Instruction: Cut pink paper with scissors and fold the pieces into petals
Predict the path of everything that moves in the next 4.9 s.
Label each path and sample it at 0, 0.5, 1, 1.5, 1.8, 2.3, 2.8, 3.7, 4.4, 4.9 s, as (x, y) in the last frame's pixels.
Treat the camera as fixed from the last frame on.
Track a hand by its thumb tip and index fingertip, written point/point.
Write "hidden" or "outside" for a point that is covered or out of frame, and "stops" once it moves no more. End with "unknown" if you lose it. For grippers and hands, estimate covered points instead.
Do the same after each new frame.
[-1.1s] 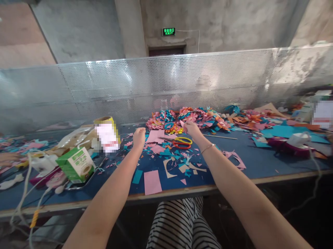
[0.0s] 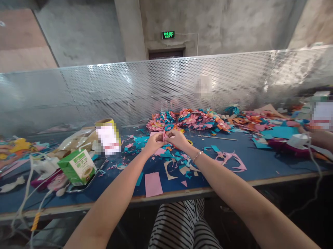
left hand: (169, 142)/(167, 136) (163, 139)/(164, 134) (163, 139)/(163, 134) (163, 139)/(163, 134) (161, 138)/(163, 134) (157, 137)/(163, 136) (162, 135)/(162, 134) (162, 137)/(161, 134) (161, 137)/(161, 134) (164, 137)/(164, 137)

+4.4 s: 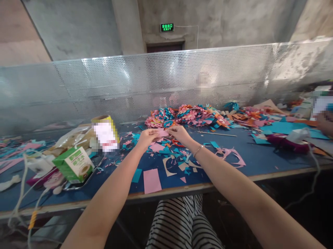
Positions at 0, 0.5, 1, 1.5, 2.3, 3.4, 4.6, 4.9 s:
small pink paper piece: (162, 133) (161, 133) (161, 133) (161, 134) (161, 137) (158, 130) (146, 124) (147, 123)
scissors with red and yellow handles: (175, 143) (175, 143) (175, 143) (175, 143) (175, 143) (176, 140) (167, 138) (164, 137)
left hand: (159, 134)/(159, 131) (163, 134)/(162, 134) (163, 135)/(162, 136) (162, 135)/(161, 136) (164, 138)/(163, 139) (160, 133)/(157, 135) (151, 126)/(147, 128) (153, 126)/(148, 129)
right hand: (165, 131)/(166, 134) (165, 133)/(164, 136) (165, 132)/(164, 135) (165, 136)/(165, 137) (164, 135)/(164, 136) (176, 143)/(179, 139) unknown

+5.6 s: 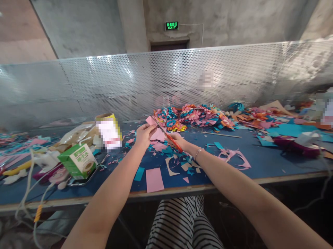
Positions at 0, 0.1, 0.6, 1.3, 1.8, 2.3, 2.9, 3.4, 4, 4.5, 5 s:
small pink paper piece: (151, 121) (151, 121) (152, 122) (162, 131) (168, 133) (167, 132) stops
scissors with red and yellow handles: (168, 136) (168, 135) (168, 134) (177, 140) (179, 142) stops
left hand: (157, 125)/(152, 127) (156, 125)/(153, 127) (157, 126)/(154, 126) (164, 132)/(162, 134) (170, 138)/(167, 138) (166, 135)/(165, 134) (169, 136)/(167, 131) (167, 133)/(167, 130) (165, 134)/(165, 131) (161, 134)/(164, 131) (163, 132)/(162, 129)
right hand: (164, 138)/(167, 143) (163, 138)/(168, 143) (164, 136)/(168, 142) (170, 132)/(172, 135) (167, 132)/(172, 136) (169, 132)/(171, 134) (167, 132)/(167, 133) (168, 130)/(170, 132) (169, 134)/(170, 133) (172, 131)/(170, 130) (168, 132)/(169, 129)

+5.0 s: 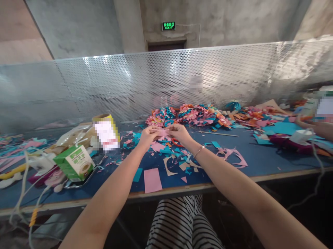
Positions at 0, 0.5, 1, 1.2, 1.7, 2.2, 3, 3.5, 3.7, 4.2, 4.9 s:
small pink paper piece: (163, 132) (163, 131) (163, 131) (163, 131) (163, 132) (163, 132) (164, 132) (162, 132) (160, 130) (158, 131) (154, 127)
scissors with red and yellow handles: (177, 142) (177, 142) (177, 142) (177, 142) (177, 142) (177, 142) (177, 142) (177, 142) (176, 139) (175, 136) (170, 135)
left hand: (161, 132)/(160, 129) (161, 131)/(160, 130) (161, 131)/(159, 129) (161, 131)/(159, 129) (164, 132)/(163, 131) (166, 133)/(165, 133) (163, 130)/(161, 133) (162, 132)/(161, 133) (160, 131)/(158, 131) (158, 131)/(157, 130) (155, 126)/(154, 128)
right hand: (166, 132)/(166, 129) (167, 131)/(167, 130) (167, 131)/(167, 129) (167, 129)/(166, 128) (167, 131)/(165, 131) (166, 131)/(166, 132) (166, 130)/(168, 131) (170, 132)/(169, 132) (175, 140)/(178, 138) (176, 138)/(178, 138) (164, 138)/(167, 138)

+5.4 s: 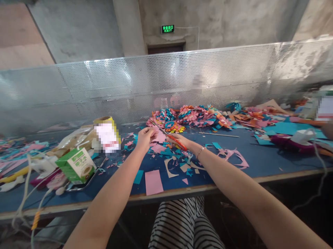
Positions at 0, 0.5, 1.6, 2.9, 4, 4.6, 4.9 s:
small pink paper piece: (155, 129) (155, 130) (158, 130) (164, 134) stops
scissors with red and yellow handles: (170, 137) (170, 137) (177, 139) (177, 142) stops
left hand: (156, 128)/(154, 131) (156, 128)/(154, 131) (158, 129)/(155, 129) (163, 135)/(165, 133) (162, 136)/(162, 133) (168, 133)/(166, 131) (167, 132)/(166, 130)
right hand: (165, 140)/(168, 141) (165, 140)/(171, 142) (177, 138)/(180, 136) (164, 137)/(167, 137) (169, 135)/(165, 133) (171, 132)/(166, 131) (169, 132)/(166, 132)

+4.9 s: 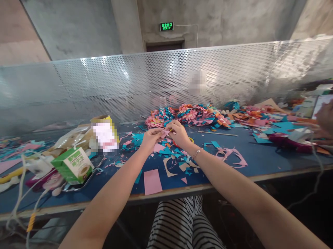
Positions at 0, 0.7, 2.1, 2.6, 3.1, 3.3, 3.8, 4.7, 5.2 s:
small pink paper piece: (165, 132) (164, 133) (160, 131) (160, 131) (164, 134) (164, 134) (160, 136) (155, 130) (155, 131)
left hand: (166, 131)/(165, 130) (163, 132)/(162, 131) (162, 131)/(159, 130) (162, 132)/(159, 131) (165, 136)/(163, 135) (166, 135)/(164, 136) (163, 136)/(161, 135) (157, 129)/(153, 129) (157, 129)/(154, 129)
right hand: (168, 131)/(166, 132) (165, 134)/(166, 128) (174, 127)/(173, 131) (174, 128)/(173, 127) (167, 134)/(166, 135) (167, 134)/(166, 136) (178, 143)/(180, 140) (164, 137)/(166, 139) unknown

